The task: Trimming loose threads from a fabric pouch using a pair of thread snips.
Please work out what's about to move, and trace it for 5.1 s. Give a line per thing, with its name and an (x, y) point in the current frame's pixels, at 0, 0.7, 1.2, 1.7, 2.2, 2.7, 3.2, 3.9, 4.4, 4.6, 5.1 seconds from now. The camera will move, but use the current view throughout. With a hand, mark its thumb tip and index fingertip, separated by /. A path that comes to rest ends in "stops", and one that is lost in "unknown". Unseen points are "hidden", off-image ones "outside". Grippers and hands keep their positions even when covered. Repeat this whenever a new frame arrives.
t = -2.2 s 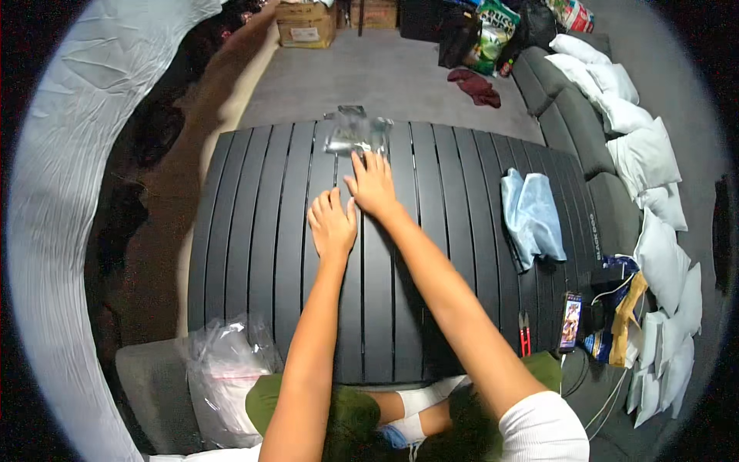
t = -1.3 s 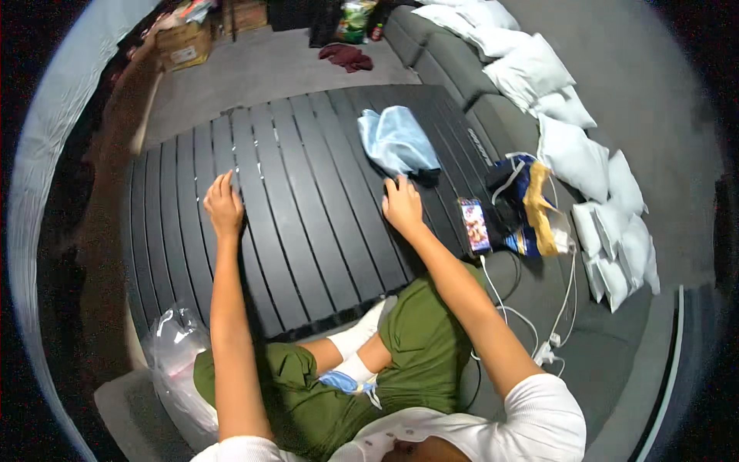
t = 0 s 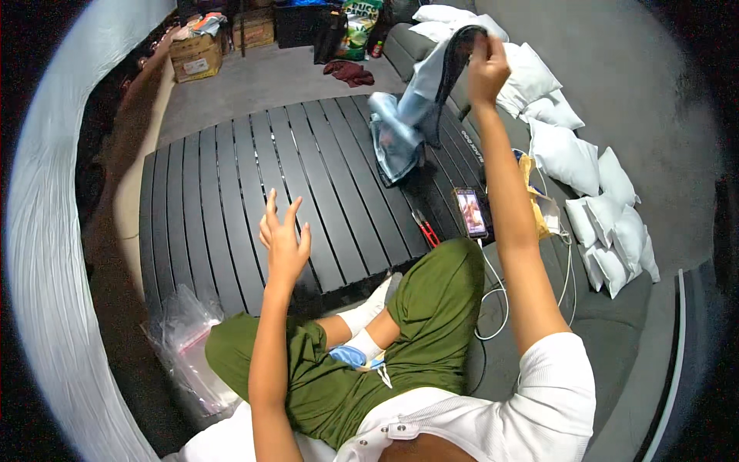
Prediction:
light blue fabric pouch with black trim and pink print: (430, 83) (332, 224) (304, 250) (325, 250) (313, 271) (353, 281) (349, 284) (312, 251) (355, 228) (355, 230) (347, 234)
light blue fabric pouch with black trim: (395, 152) (395, 152) (371, 147) (381, 139) stops
left hand: (305, 227)/(298, 201) (287, 246)/(280, 219) (264, 211)/(290, 210) (284, 234)/(299, 204) (242, 276)/(237, 268) (335, 273)/(328, 266) (323, 267)/(315, 268) (115, 234)/(116, 230) (271, 245)/(261, 230) (276, 254)/(274, 242) (276, 256)/(257, 234)
right hand: (479, 34)/(481, 33) (372, 98)/(367, 108) (376, 198)/(375, 178) (350, 203)/(341, 209) (351, 230)/(345, 230) (337, 271)/(338, 269) (351, 297)/(341, 288) (392, 185)/(387, 182) (336, 257)/(333, 237) (336, 259)/(333, 241) (327, 287)/(323, 279)

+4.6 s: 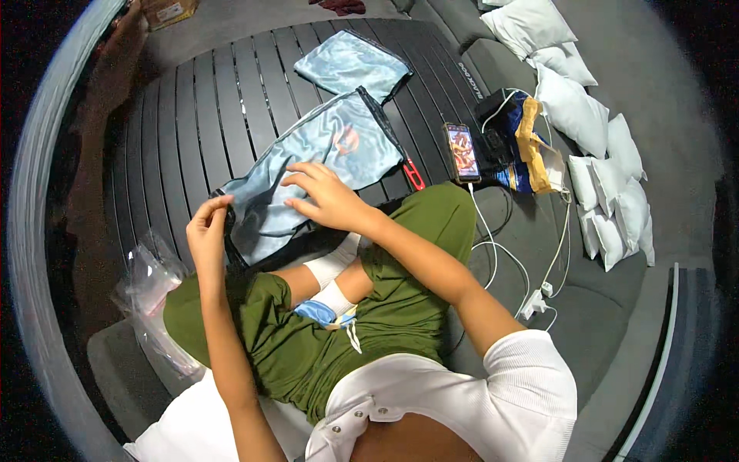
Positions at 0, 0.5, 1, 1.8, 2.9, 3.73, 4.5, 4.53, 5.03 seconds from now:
left hand: (225, 204)/(223, 191) (225, 207)/(204, 184) (242, 207)/(218, 181) (251, 205)/(231, 178) (242, 197)/(228, 175) (236, 188)/(224, 172) (236, 191)/(217, 168) (238, 192)/(218, 167) (247, 194)/(229, 165)
right hand: (291, 205)/(288, 185) (281, 239)/(277, 229) (256, 230)/(258, 188) (267, 220)/(255, 199) (274, 219)/(263, 198) (273, 218)/(262, 197) (270, 222)/(258, 204) (269, 223)/(258, 205) (267, 226)/(257, 213)

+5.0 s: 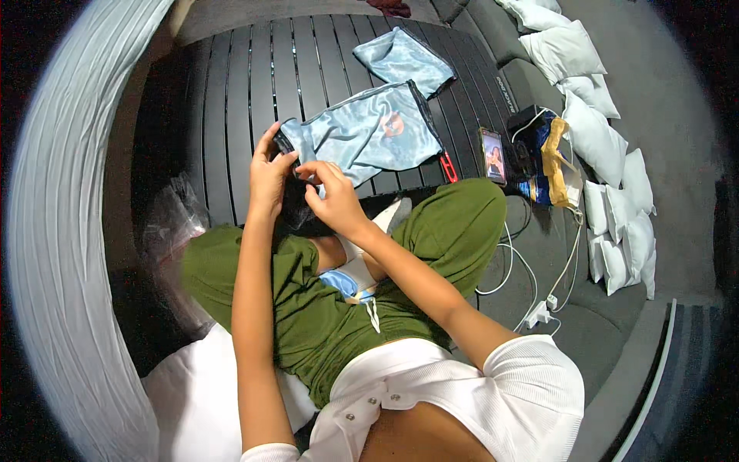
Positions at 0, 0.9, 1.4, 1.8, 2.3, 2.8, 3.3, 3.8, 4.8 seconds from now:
red thread snips: (448, 166) (448, 166) (448, 166) (448, 166) (448, 166) (448, 166) (442, 172) (437, 177) (407, 155)
left hand: (295, 153)/(281, 123) (296, 152)/(289, 129) (295, 151)/(288, 127) (287, 146)/(283, 127) (281, 140)/(282, 122) (293, 151)/(268, 116) (295, 153)/(275, 114) (280, 146)/(274, 134) (282, 151)/(282, 138)
right hand: (310, 186)/(304, 170) (308, 190)/(302, 179) (308, 188)/(300, 178) (309, 188)/(302, 179) (316, 193)/(311, 191) (344, 179)/(341, 168) (445, 155)/(449, 154) (434, 153)/(443, 153) (411, 153)/(404, 154)

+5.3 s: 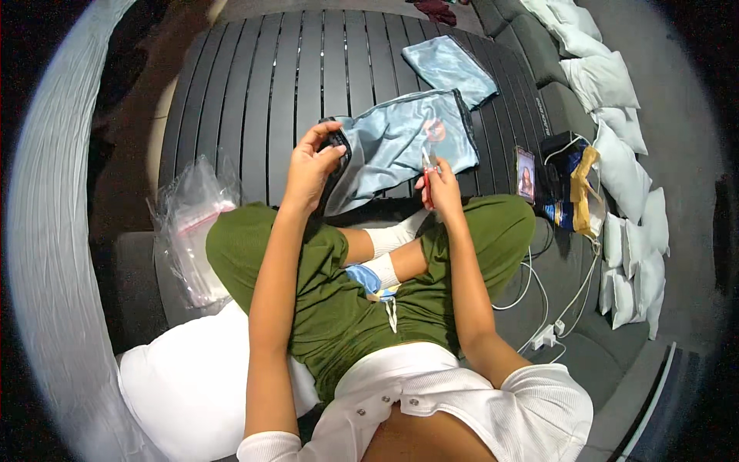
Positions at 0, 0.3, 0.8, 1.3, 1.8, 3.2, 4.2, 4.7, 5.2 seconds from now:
light blue fabric pouch with black trim and pink print: (395, 143) (399, 141) (410, 134) stops
red thread snips: (427, 180) (416, 162) (379, 160) (381, 157) (379, 154) (375, 155) (376, 163) stops
left hand: (342, 148)/(337, 120) (348, 152)/(343, 121) (362, 157)/(354, 118) (366, 160)/(356, 119) (354, 168)/(355, 116) (357, 151)/(356, 123) (357, 155)/(360, 138) (364, 160)/(361, 135) (363, 161)/(360, 135)
right hand: (430, 169)/(426, 161) (418, 167)/(409, 167) (371, 167)/(382, 169) (372, 159)/(382, 164) (370, 157)/(377, 166) (372, 162)/(380, 175) (369, 171)/(381, 182) stops

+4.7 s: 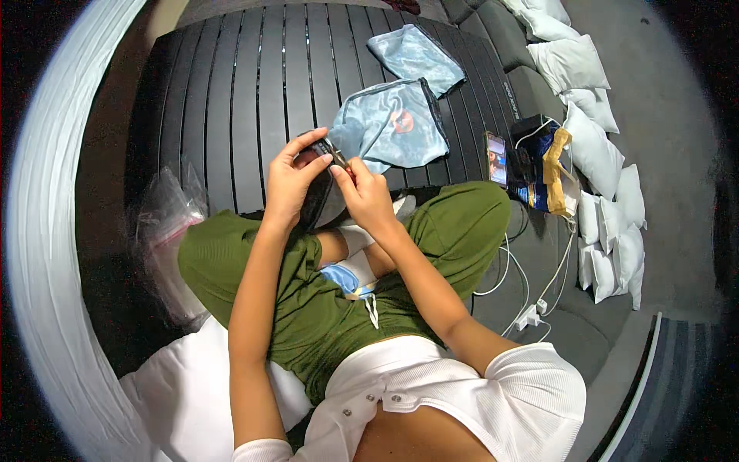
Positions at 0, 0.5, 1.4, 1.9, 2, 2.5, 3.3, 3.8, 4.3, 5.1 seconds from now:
light blue fabric pouch with black trim and pink print: (381, 129) (377, 132) (376, 134) (388, 148) stops
left hand: (330, 159)/(325, 133) (329, 160)/(324, 133) (329, 161)/(327, 125) (331, 165)/(333, 127) (332, 165)/(334, 128) (332, 166)/(335, 127) (333, 164)/(333, 124) (334, 165)/(333, 126) stops

